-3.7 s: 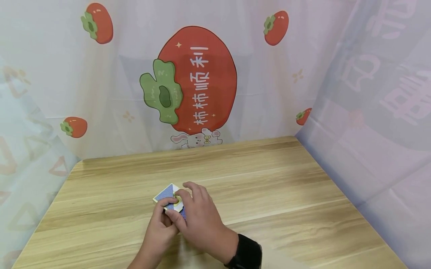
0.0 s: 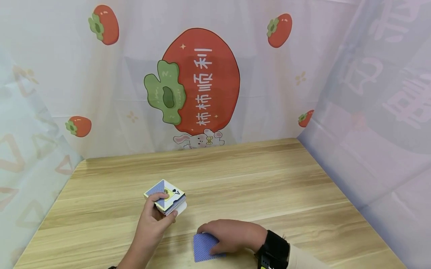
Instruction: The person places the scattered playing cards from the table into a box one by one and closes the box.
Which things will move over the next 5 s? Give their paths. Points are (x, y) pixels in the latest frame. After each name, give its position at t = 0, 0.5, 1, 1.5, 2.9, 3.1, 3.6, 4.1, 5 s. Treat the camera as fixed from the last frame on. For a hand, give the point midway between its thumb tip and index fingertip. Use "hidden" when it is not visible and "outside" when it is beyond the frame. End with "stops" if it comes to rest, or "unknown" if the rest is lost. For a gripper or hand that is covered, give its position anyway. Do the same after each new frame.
playing card box: (166, 197) (168, 198) (170, 199) (170, 199) (182, 206) (182, 206) (181, 204) (197, 199) (196, 205)
blue-backed playing card: (209, 246) (201, 232) (195, 221) (192, 218) hidden hidden hidden hidden hidden
left hand: (168, 205) (171, 207) (173, 208) (173, 210) (185, 217) (187, 218) (186, 213) (178, 196) (186, 191)
right hand: (199, 245) (193, 223) (190, 210) (189, 206) (191, 189) (190, 189) (187, 194) (203, 182) (199, 192)

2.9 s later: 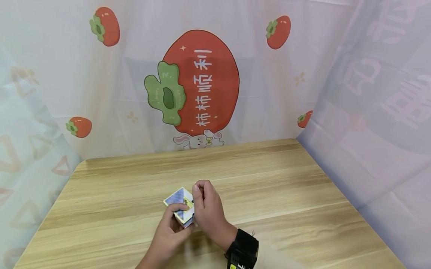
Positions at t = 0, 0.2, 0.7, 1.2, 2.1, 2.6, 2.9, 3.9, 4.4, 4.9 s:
playing card box: (182, 205) (182, 206) (181, 204) (197, 199) (196, 205) (194, 209) (192, 210) (193, 214) (198, 211) (201, 220)
left hand: (185, 217) (187, 218) (186, 213) (179, 196) (186, 191) (179, 187) (181, 188) (186, 193) (189, 199) (194, 209)
right hand: (191, 189) (190, 189) (187, 194) (203, 182) (199, 192) (195, 191) (194, 193) (192, 194) (197, 197) (200, 209)

